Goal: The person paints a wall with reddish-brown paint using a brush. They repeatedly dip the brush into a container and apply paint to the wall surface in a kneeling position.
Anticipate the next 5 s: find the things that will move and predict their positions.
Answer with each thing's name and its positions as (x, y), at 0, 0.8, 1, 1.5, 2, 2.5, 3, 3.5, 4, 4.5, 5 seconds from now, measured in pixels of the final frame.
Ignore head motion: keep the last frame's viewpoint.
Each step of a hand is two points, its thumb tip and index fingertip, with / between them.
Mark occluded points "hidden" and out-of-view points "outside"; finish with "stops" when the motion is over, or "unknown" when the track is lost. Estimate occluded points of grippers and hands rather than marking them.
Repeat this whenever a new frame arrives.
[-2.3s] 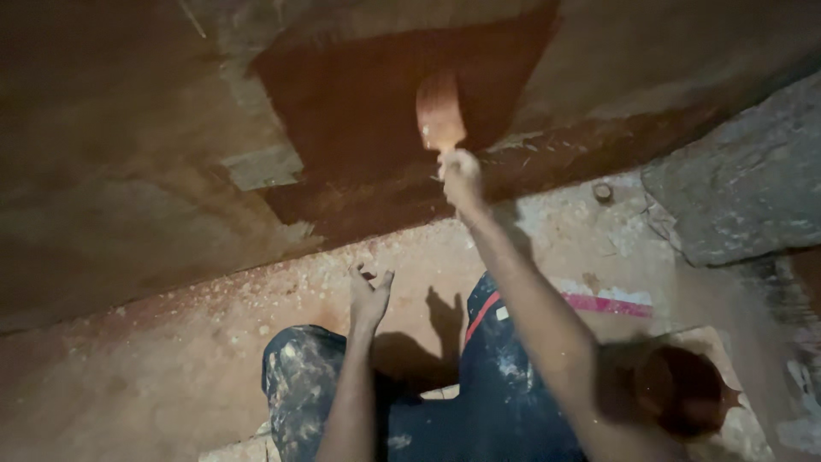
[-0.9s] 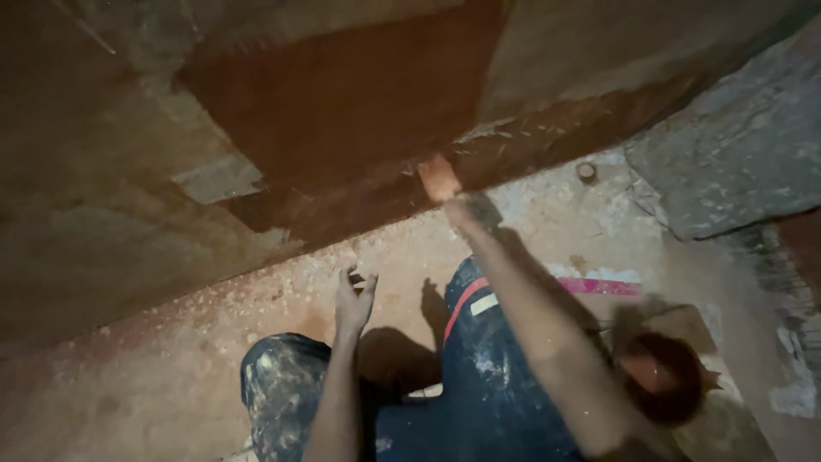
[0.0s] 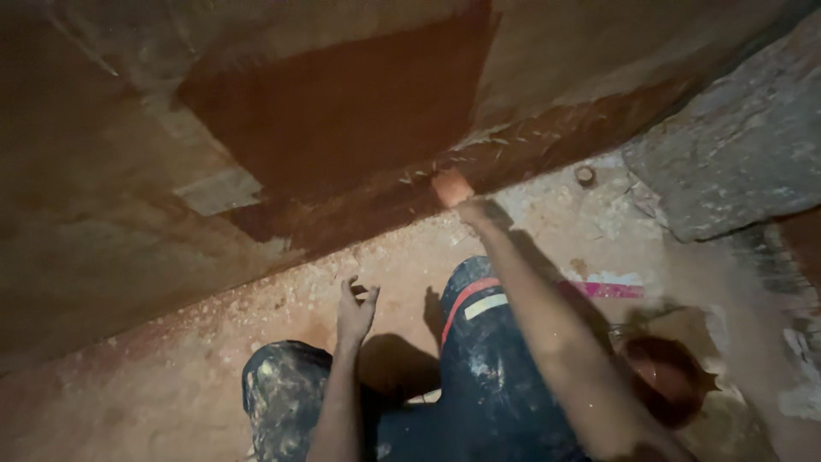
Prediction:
wide orange paintbrush: (454, 193) (453, 166) (424, 183) (426, 89) (457, 193) (398, 194) (328, 200) (413, 214) (661, 322) (695, 419) (676, 384)
left hand: (376, 287)/(356, 277) (380, 287)/(359, 276) (380, 286)/(359, 275) (384, 287)/(363, 274) (378, 292)/(357, 280) (380, 288)/(358, 274) (326, 271)/(310, 270) (333, 267)/(322, 267) (438, 301)/(428, 280) (643, 414)/(638, 361) (611, 382)/(598, 342)
right hand: (457, 181)/(454, 190) (453, 172)/(450, 181) (431, 180)/(431, 191) (434, 132)/(430, 140) (451, 220)/(463, 203) (424, 219)/(424, 206) (335, 234)/(336, 215) (420, 248)/(418, 230) (730, 405)/(721, 372) outside/(719, 430) (779, 431)/(751, 397)

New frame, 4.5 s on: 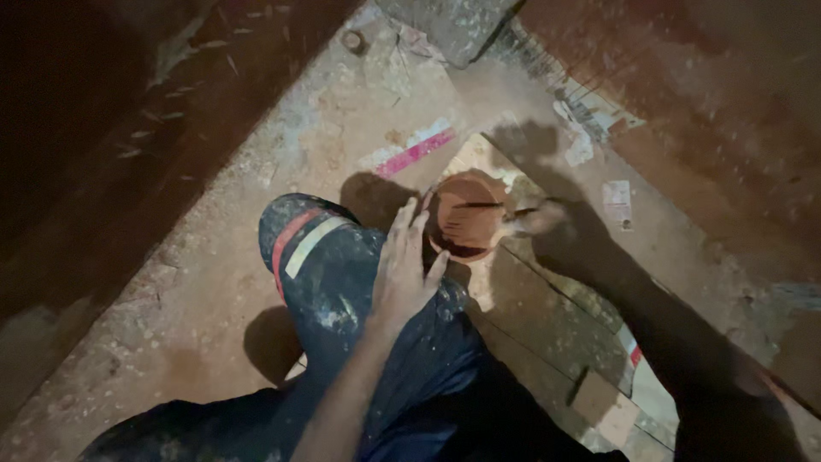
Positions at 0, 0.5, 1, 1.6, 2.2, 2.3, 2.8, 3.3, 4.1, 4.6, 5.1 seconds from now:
wide orange paintbrush: (490, 225) (474, 202) (266, 173) (109, 280) (21, 290) (13, 283) (40, 270) (71, 261) (8, 258) (5, 261) (50, 257)
left hand: (446, 251)/(421, 210) (417, 239)/(390, 212) (277, 246)/(286, 240) (152, 292)/(150, 292) (65, 300)/(79, 295) (65, 301)/(76, 295) (82, 293)/(96, 286) (35, 321)/(58, 319) (13, 334)/(32, 331) (7, 333)/(20, 331) (2, 333)/(17, 331)
right hand: (539, 232)/(507, 221) (546, 194)/(522, 179) (293, 207)/(271, 186) (201, 300)/(183, 286) (227, 325)/(229, 308) (229, 328)/(232, 310) (130, 277)/(139, 289) (75, 263)/(81, 272) (3, 255)/(6, 264) (23, 270)/(44, 283) (53, 262)/(62, 274)

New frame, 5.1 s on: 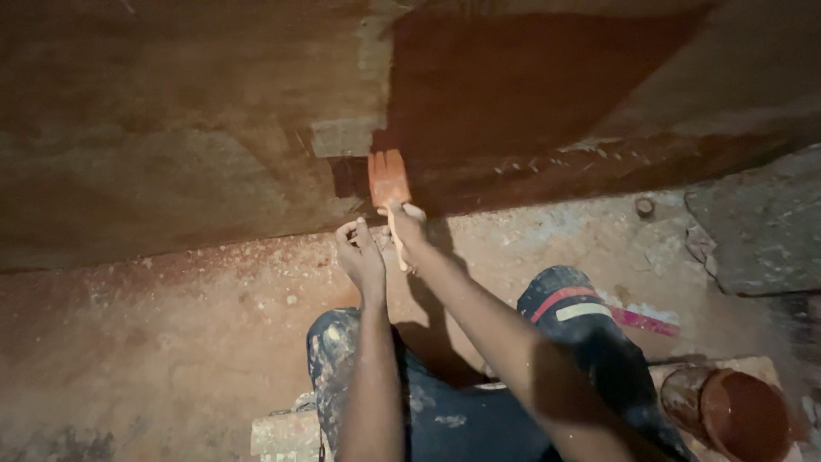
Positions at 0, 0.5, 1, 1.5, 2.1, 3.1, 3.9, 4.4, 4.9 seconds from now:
wide orange paintbrush: (391, 196) (391, 161) (395, 200) (405, 128) (401, 200) (402, 166) (420, 90) (398, 188) (407, 84)
right hand: (391, 200)/(383, 209) (391, 170)/(389, 189) (394, 200)/(388, 208) (406, 135)/(407, 158) (397, 202)/(393, 210) (400, 175)/(394, 186) (420, 112)/(418, 135) (396, 188)/(392, 196) (406, 92)/(401, 113)

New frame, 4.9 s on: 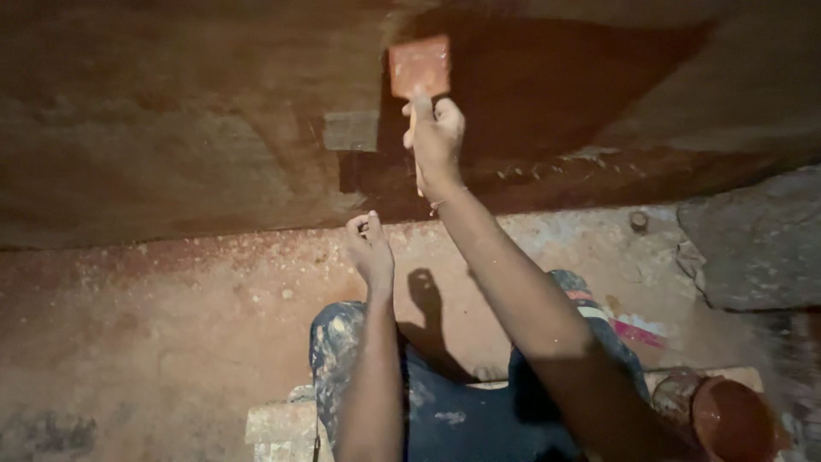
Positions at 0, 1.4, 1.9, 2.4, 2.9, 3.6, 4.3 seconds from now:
wide orange paintbrush: (421, 87) (447, 82) (393, 212) (563, 187) (543, 168) (574, 165) (486, 158)
left hand: (371, 219)/(369, 224) (377, 217)/(377, 224) (379, 223)/(376, 228) (384, 240)/(383, 246) (397, 268)/(389, 269) (401, 277)/(392, 271) (399, 305)/(385, 288)
right hand: (418, 95)/(412, 115) (449, 105)/(443, 128) (398, 225)/(398, 224) (536, 199)/(545, 194) (523, 195)/(529, 192) (530, 192)/(544, 173) (489, 195)/(491, 176)

